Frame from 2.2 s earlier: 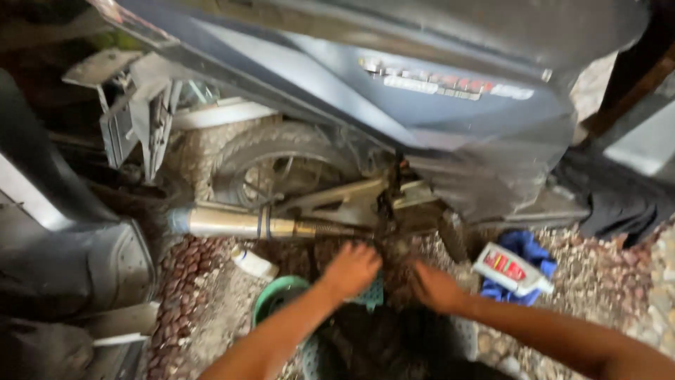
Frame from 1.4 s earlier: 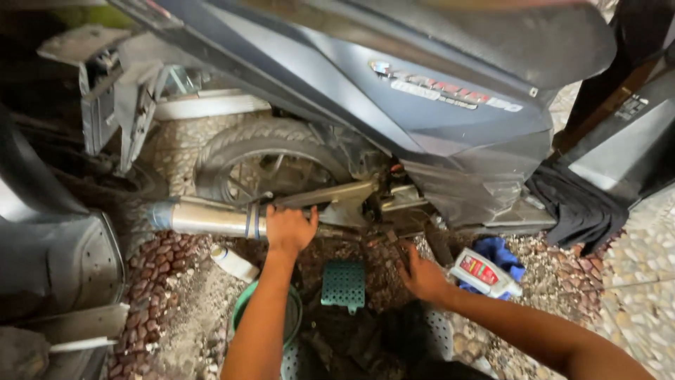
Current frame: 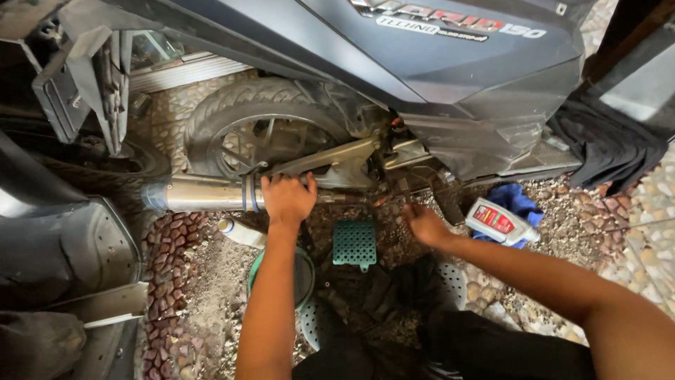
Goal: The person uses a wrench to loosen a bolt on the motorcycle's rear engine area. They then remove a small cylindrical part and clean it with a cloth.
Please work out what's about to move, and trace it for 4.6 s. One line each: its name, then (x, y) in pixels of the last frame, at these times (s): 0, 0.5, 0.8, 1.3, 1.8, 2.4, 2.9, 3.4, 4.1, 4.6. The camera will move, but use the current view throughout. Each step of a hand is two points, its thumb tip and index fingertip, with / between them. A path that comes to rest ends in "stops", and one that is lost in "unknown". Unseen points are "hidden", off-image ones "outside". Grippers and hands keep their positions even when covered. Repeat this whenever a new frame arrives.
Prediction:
right hand: (404, 208)/(406, 215) (407, 217)/(409, 223) (405, 213)/(407, 208) (437, 216)/(436, 211) (409, 213)/(409, 215) (411, 218)/(409, 224) (407, 210)/(407, 227) (406, 216)/(403, 232) (402, 206)/(401, 220) (405, 226)/(404, 235)

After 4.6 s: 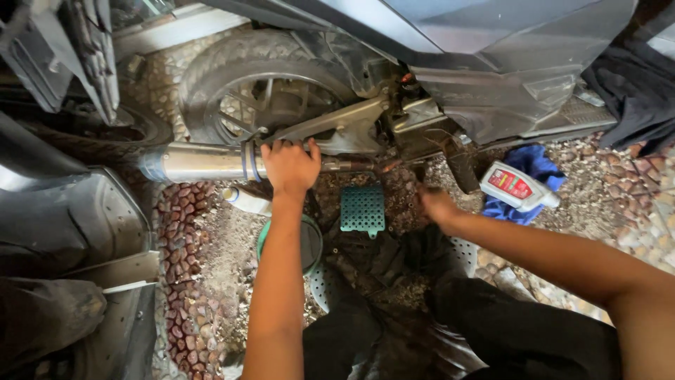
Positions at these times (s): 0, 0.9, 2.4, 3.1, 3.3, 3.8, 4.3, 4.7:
dark metal wrench: (419, 177) (413, 168) (403, 161) (416, 170) (417, 183) (430, 188) (420, 187) (420, 188)
right hand: (418, 192)/(416, 202) (412, 176)/(411, 187) (404, 167)/(400, 172) (405, 170)/(410, 163) (407, 185)/(398, 170) (423, 171)/(402, 163) (412, 168)/(401, 162) (413, 169)/(406, 166)

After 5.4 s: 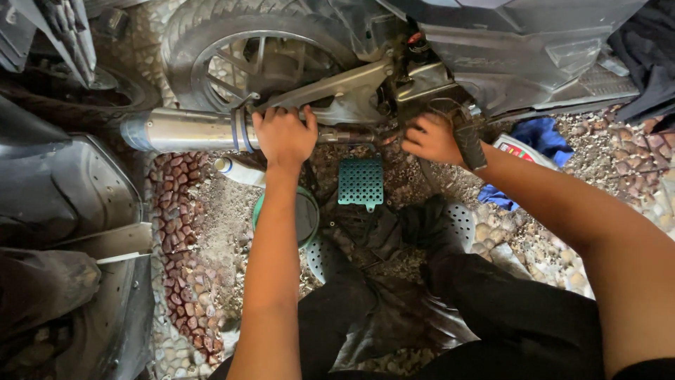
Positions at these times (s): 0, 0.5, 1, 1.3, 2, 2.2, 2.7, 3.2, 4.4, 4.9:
dark metal wrench: (426, 170) (411, 166) (407, 167) (415, 168) (420, 163) (422, 165) (430, 165) (423, 156) hidden hidden
right hand: (414, 149)/(406, 142) (412, 154)/(397, 146) (409, 150)/(398, 141) (416, 147)/(404, 141) (425, 149)/(413, 144) (427, 154)/(415, 150) (431, 153)/(420, 146) (432, 184)/(413, 178) (445, 146)/(441, 133) (453, 154)/(446, 139)

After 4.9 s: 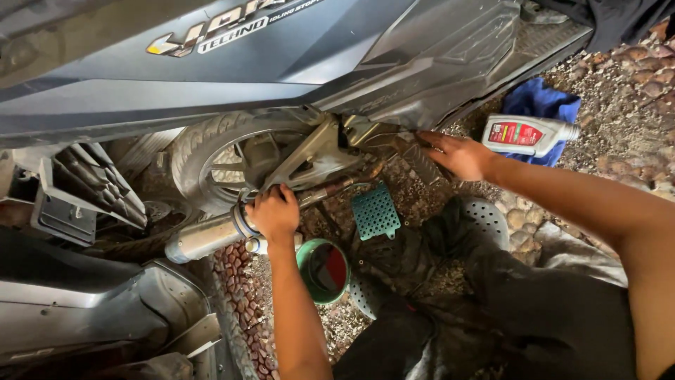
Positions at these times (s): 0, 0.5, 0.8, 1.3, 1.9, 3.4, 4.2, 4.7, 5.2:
dark metal wrench: hidden hidden hidden hidden hidden (422, 175) (411, 184) (414, 179) (423, 178)
right hand: (438, 161)/(425, 150) (448, 166)/(420, 144) (436, 160)/(423, 144) (439, 166)/(415, 144) (416, 166)/(391, 158) (430, 164)/(401, 156) (405, 170)/(378, 164) (404, 166)/(378, 164) (421, 169)/(395, 166)

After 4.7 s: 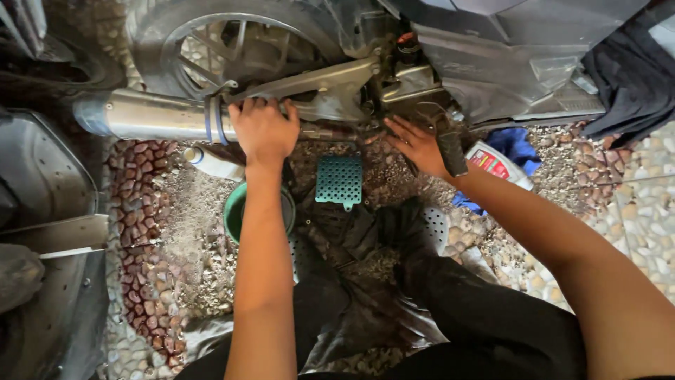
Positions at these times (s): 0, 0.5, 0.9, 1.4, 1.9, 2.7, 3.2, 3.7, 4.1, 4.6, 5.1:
dark metal wrench: (410, 165) (414, 168) (422, 167) (428, 155) (431, 160) (435, 154) (434, 164) (433, 166) (431, 161) (426, 169) (415, 160)
right hand: (406, 149)/(385, 136) (416, 159)/(395, 145) (419, 155)/(404, 139) (417, 132)/(417, 106) (427, 147)/(419, 132) (430, 141)/(441, 127) (429, 147)/(418, 127) (424, 151)/(418, 129) (424, 151)/(424, 147) (424, 154)/(420, 152) (408, 142)/(401, 125)

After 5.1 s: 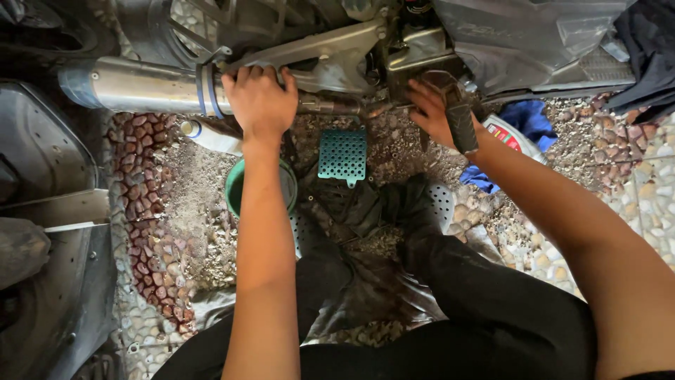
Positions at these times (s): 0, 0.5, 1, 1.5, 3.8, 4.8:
dark metal wrench: (424, 139) (419, 145) (410, 143) (411, 136) hidden (414, 153)
left hand: (282, 66)/(271, 79) (284, 66)/(270, 78) (285, 66)/(271, 78) (285, 66)/(271, 78) (344, 111)/(338, 113) (412, 157)/(409, 149)
right hand: (417, 119)/(411, 101) (418, 124)/(408, 118) (421, 133)/(404, 126) (408, 119)/(401, 113) (404, 163)/(392, 151) (415, 155)/(413, 147)

